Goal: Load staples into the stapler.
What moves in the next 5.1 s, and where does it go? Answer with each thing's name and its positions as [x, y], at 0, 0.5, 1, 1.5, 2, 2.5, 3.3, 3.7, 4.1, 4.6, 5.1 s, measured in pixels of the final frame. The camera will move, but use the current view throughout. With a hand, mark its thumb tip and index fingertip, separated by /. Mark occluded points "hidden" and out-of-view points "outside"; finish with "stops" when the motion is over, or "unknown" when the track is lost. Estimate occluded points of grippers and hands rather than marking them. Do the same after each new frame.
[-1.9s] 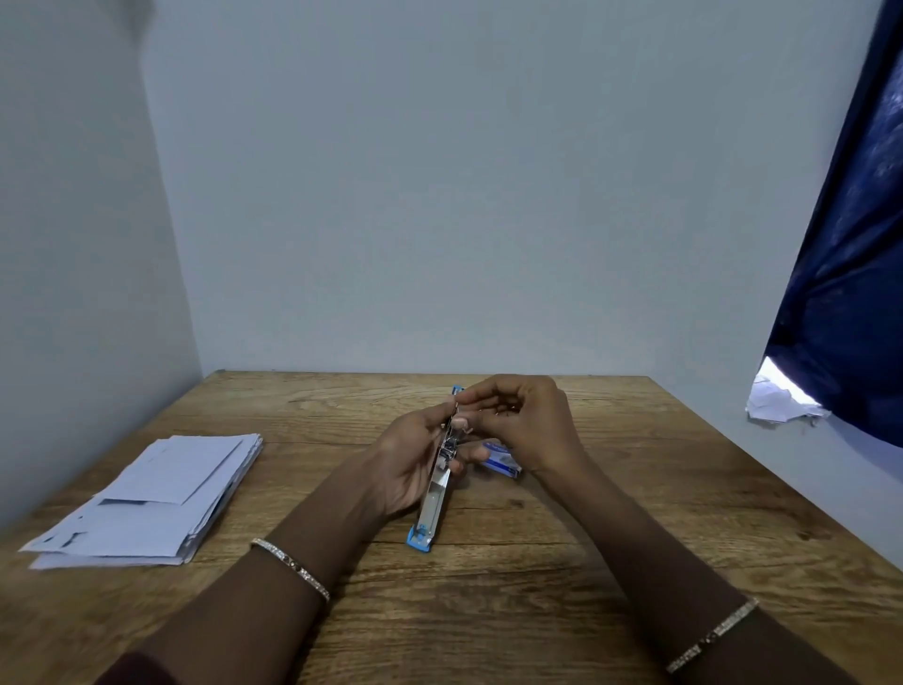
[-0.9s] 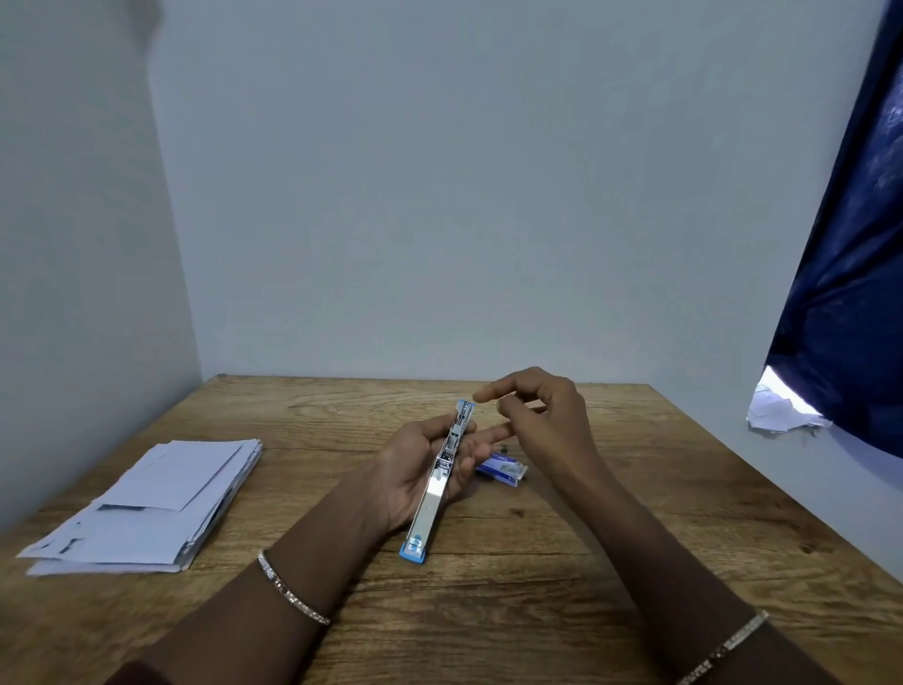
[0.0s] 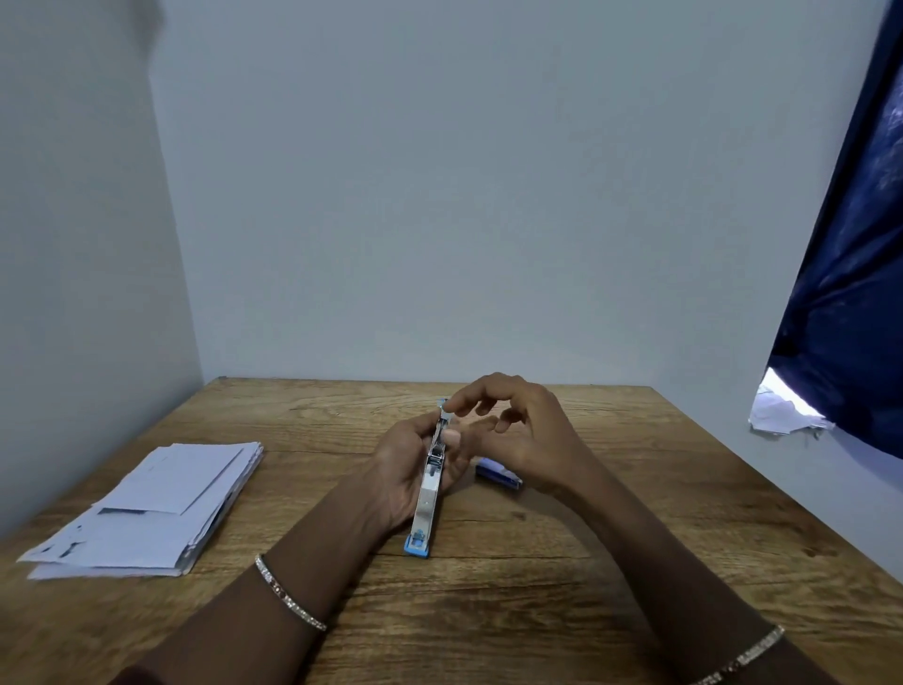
blue and silver stapler: [432, 475] [442, 478] [440, 478] [439, 482] [442, 479] [442, 489] [438, 482] stops
left hand: [452, 417]/[479, 431] [450, 412]/[492, 425] [456, 411]/[498, 426] [461, 420]/[495, 433] [462, 415]/[493, 429] [473, 427]/[507, 449] [458, 425]/[496, 441] [464, 432]/[486, 442] [463, 436]/[481, 452] [461, 440]/[481, 457] [461, 440]/[473, 451]
right hand: [447, 431]/[447, 412] [463, 423]/[454, 416] [459, 427]/[451, 416] [466, 430]/[459, 426] [491, 410]/[475, 408] [502, 429]/[471, 432] [500, 427]/[466, 424] [508, 428]/[473, 415] [500, 437]/[463, 429] [498, 438]/[457, 431] [516, 433]/[471, 418]

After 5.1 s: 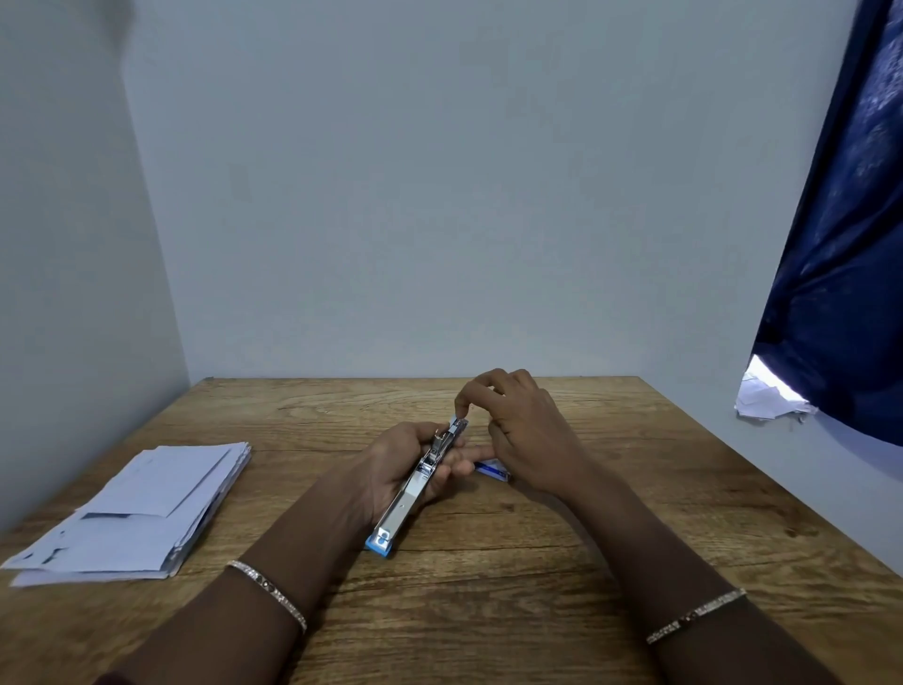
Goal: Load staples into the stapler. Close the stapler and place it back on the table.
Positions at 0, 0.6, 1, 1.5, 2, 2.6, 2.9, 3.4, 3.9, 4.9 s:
blue and silver stapler: [420, 477] [419, 476] [419, 474] [415, 474] [423, 470] [416, 446] [416, 409] [453, 388] [462, 402] [444, 430]
left hand: [450, 435]/[462, 445] [442, 442]/[461, 447] [437, 435]/[465, 450] [436, 430]/[452, 436] [438, 418]/[452, 432] [399, 385]/[427, 393] [410, 381]/[435, 384] [441, 376]/[470, 377] [439, 368]/[466, 380] [377, 387]/[403, 393]
right hand: [505, 426]/[460, 413] [491, 437]/[448, 426] [493, 438]/[457, 419] [425, 439]/[437, 423] [472, 403]/[472, 404] [441, 473]/[419, 416] [429, 444]/[422, 424] [454, 391]/[457, 381] [462, 394]/[441, 413] [431, 430]/[446, 406]

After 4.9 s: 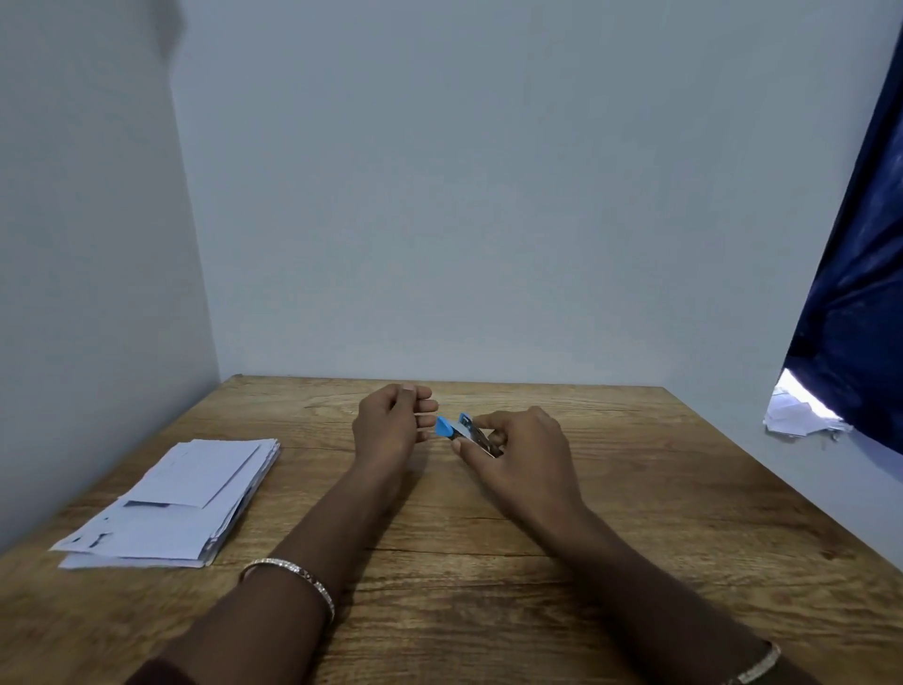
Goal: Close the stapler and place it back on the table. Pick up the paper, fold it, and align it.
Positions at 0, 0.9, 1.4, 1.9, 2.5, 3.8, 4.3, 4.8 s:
blue and silver stapler: [468, 434] [443, 462] [475, 490] stops
small white paper: [195, 473] [195, 473] [195, 473] [192, 479] [270, 394] [442, 418] [440, 441] [441, 448]
left hand: [403, 388]/[428, 395] [369, 405]/[394, 420] [201, 461]/[199, 458] [213, 495]/[159, 506] [219, 415]/[248, 450] [422, 383]/[434, 390] [411, 419]/[431, 412] [432, 418]/[433, 415]
right hand: [456, 433]/[470, 410] [440, 445]/[454, 444] [313, 470]/[309, 481] [321, 496]/[315, 504] [351, 448]/[354, 431] [462, 393]/[459, 385] [459, 414]/[453, 411] [461, 421]/[454, 420]

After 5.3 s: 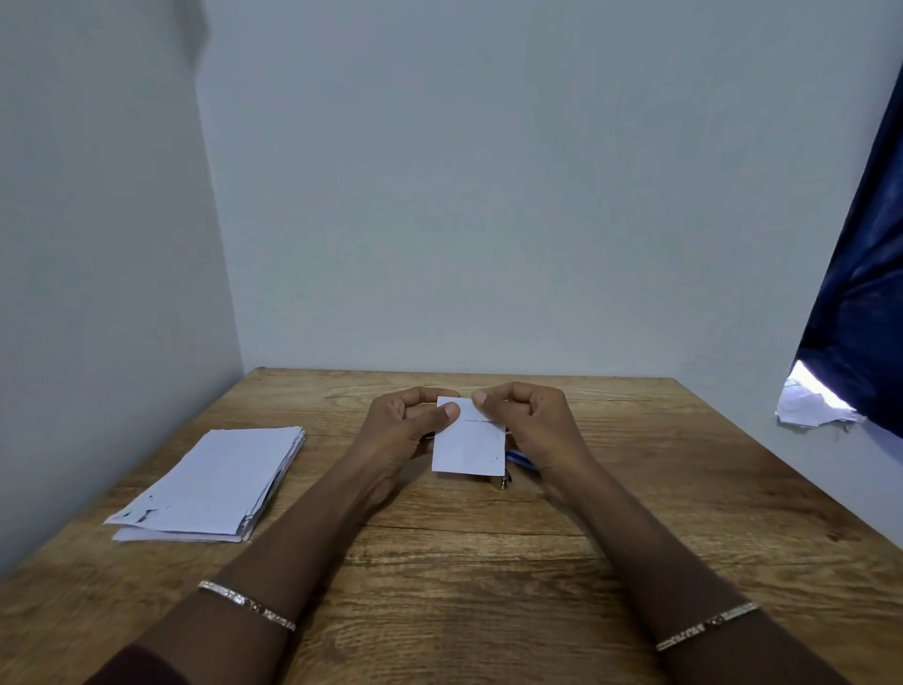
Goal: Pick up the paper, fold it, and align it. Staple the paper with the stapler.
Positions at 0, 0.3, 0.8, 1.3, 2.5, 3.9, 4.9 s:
blue and silver stapler: [504, 480] [504, 480] hidden hidden [467, 445] [471, 429] [478, 429]
small white paper: [470, 436] [478, 440] [474, 457] [473, 451] [431, 385] [453, 371] [445, 381]
left hand: [458, 407]/[458, 402] [465, 405]/[467, 411] [460, 416]/[460, 426] [450, 417]/[443, 423] [429, 408]/[425, 416] [444, 395]/[437, 403] [439, 397]/[430, 407]
right hand: [476, 391]/[478, 400] [476, 395]/[478, 407] [465, 407]/[471, 422] [471, 403]/[481, 420] [454, 447]/[483, 439] [463, 425]/[456, 419] [468, 421]/[459, 417]

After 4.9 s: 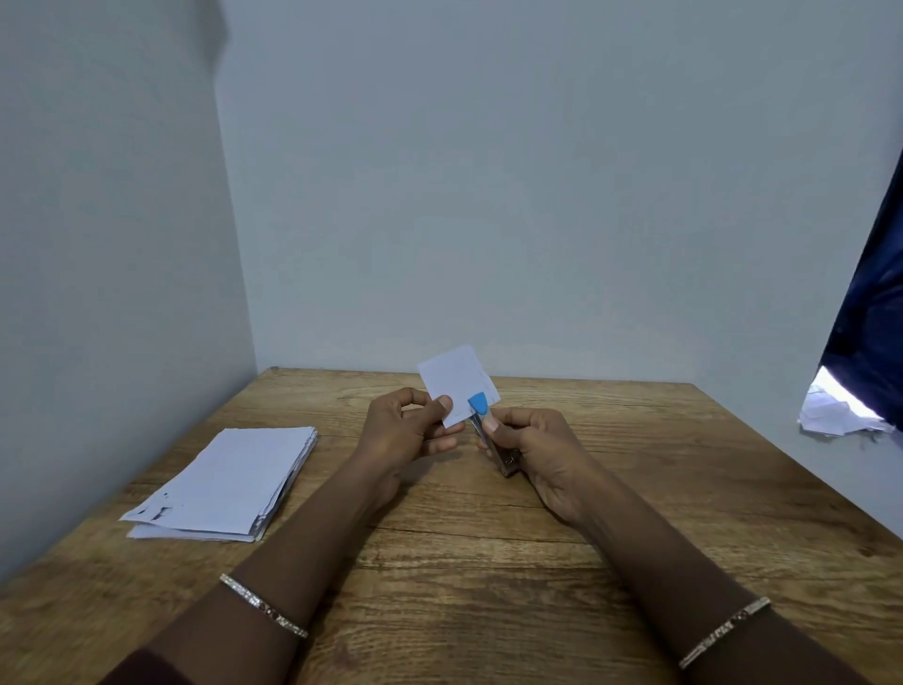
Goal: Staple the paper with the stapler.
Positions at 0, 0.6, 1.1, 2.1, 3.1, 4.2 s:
blue and silver stapler: [492, 432] [499, 432] [481, 411] [487, 476] stops
small white paper: [459, 383] [466, 380] [452, 378] [474, 397] [473, 433] [486, 443]
left hand: [452, 399]/[443, 408] [460, 398]/[451, 405] [444, 395]/[437, 402] [436, 393]/[456, 398] [449, 384]/[468, 400] [461, 403]/[466, 407]
right hand: [481, 424]/[472, 419] [487, 424]/[483, 418] [480, 417]/[484, 410] [489, 397]/[484, 400] [493, 399]/[485, 411] [489, 399]/[488, 404]

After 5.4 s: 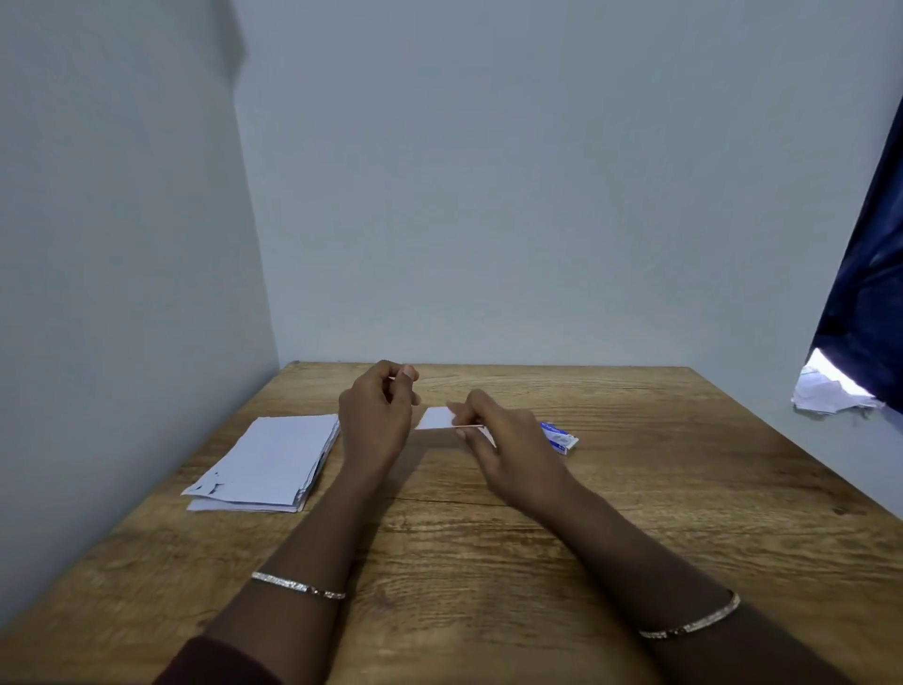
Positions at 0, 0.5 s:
small white paper: [442, 419] [431, 454]
left hand: [405, 367]/[416, 380] [408, 390]/[418, 404]
right hand: [464, 428]/[461, 429] [450, 469]/[439, 459]

